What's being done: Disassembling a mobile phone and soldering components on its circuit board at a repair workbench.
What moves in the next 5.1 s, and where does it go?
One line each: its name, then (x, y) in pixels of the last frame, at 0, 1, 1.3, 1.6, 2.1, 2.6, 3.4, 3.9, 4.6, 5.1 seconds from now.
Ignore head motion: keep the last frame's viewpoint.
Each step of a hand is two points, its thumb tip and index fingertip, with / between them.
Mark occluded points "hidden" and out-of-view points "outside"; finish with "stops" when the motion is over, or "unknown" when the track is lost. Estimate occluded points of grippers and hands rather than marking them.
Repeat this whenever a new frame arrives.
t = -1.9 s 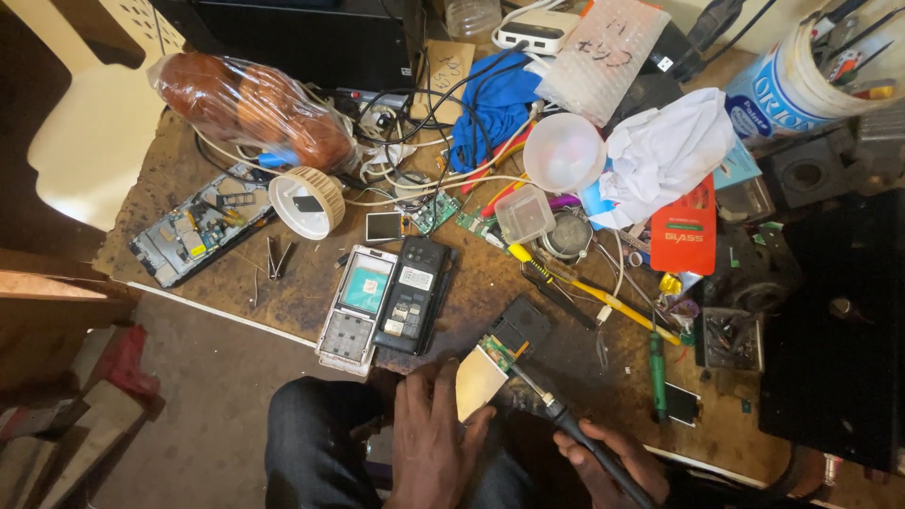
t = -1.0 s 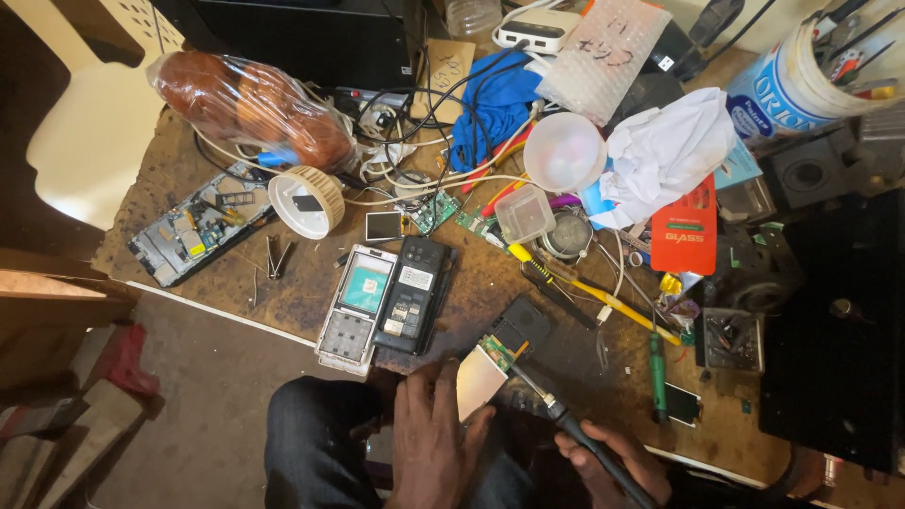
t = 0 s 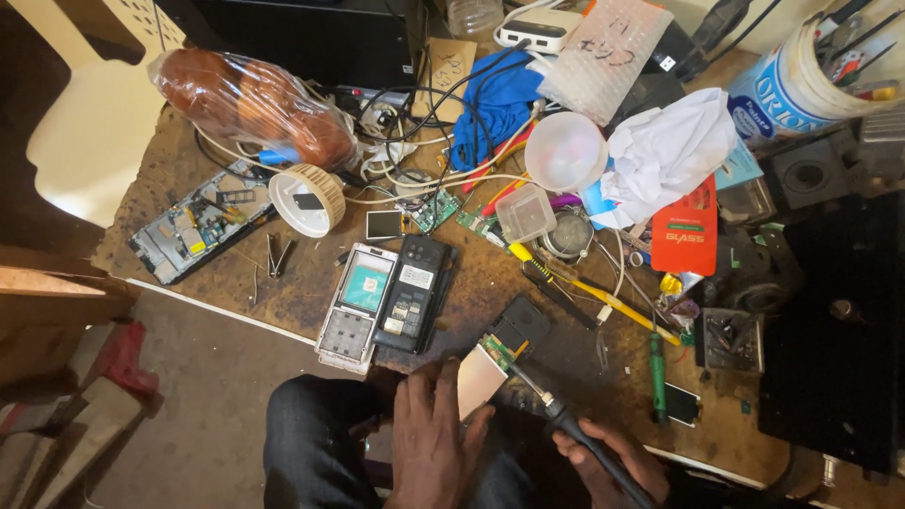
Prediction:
black-handled soldering iron: (575, 428) (608, 404) (620, 394) (613, 385) (611, 384) (607, 385) (583, 437) (575, 435) (567, 437) (565, 437)
left hand: (487, 407)/(455, 359) (487, 409)/(455, 365) (484, 408)/(454, 361) (474, 412)/(455, 357) (469, 413)/(455, 355) (471, 414)/(455, 354) (473, 408)/(453, 352) stops
right hand: (577, 449)/(580, 429) (615, 407)/(610, 395) (640, 394)/(633, 386) (636, 376)/(628, 373) (630, 374)/(622, 371) (626, 371)/(615, 369) (609, 478)/(603, 447) (593, 481)/(591, 443) (595, 444)/(568, 453) (591, 449)/(564, 454)

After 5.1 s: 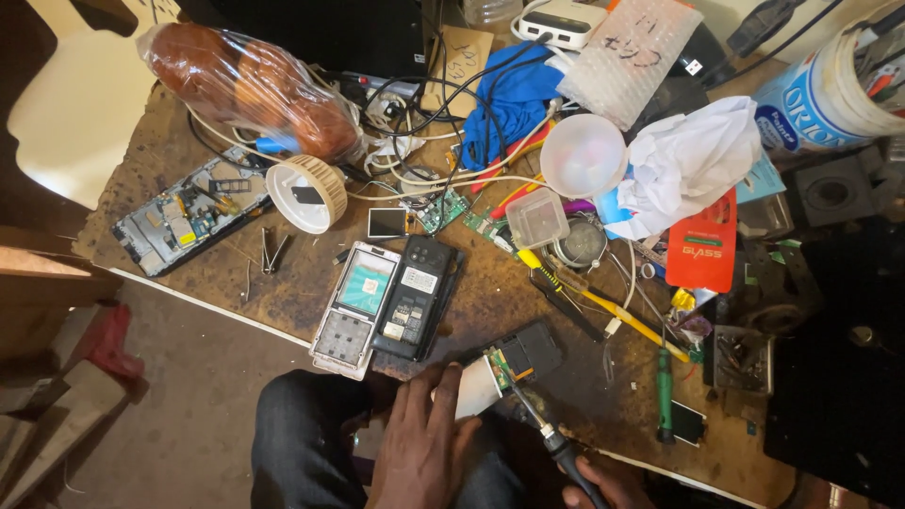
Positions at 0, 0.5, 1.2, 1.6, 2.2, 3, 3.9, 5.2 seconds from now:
black-handled soldering iron: (561, 450) (563, 452) (561, 451) (560, 457) (563, 446) (573, 446) stops
silver-backed phone LCD screen: (475, 389) (476, 387) (476, 385) (474, 388) (450, 413) (445, 424) (446, 425) (456, 435)
left hand: (477, 421)/(458, 365) (476, 419)/(459, 364) (475, 417)/(460, 365) (474, 418)/(457, 366) (458, 443)/(425, 392) (453, 453)/(424, 403) (454, 452)/(428, 403) (462, 462)/(438, 408)
right hand: (588, 463)/(559, 466) (589, 494)/(577, 467) (587, 463)/(557, 466) (592, 492)/(573, 468) (587, 455)/(559, 460) (584, 491)/(587, 454) (603, 497)/(605, 454) (604, 482)/(599, 452)

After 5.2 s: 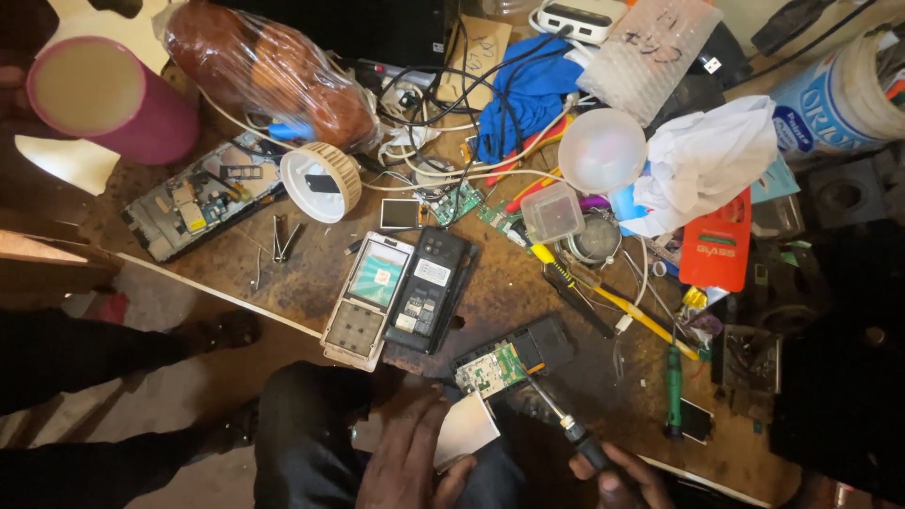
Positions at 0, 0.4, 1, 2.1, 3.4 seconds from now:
black-handled soldering iron: (583, 441) (585, 441) (588, 441) (599, 446) (715, 489)
left hand: (469, 458)/(446, 403) (470, 456)/(446, 401) (470, 457)/(446, 403) (466, 465)/(435, 407) (487, 466)/(464, 406)
right hand: (610, 480)/(604, 450) (607, 477)/(605, 447) (616, 474)/(605, 444) (626, 470)/(617, 441) (755, 497)/(711, 498)

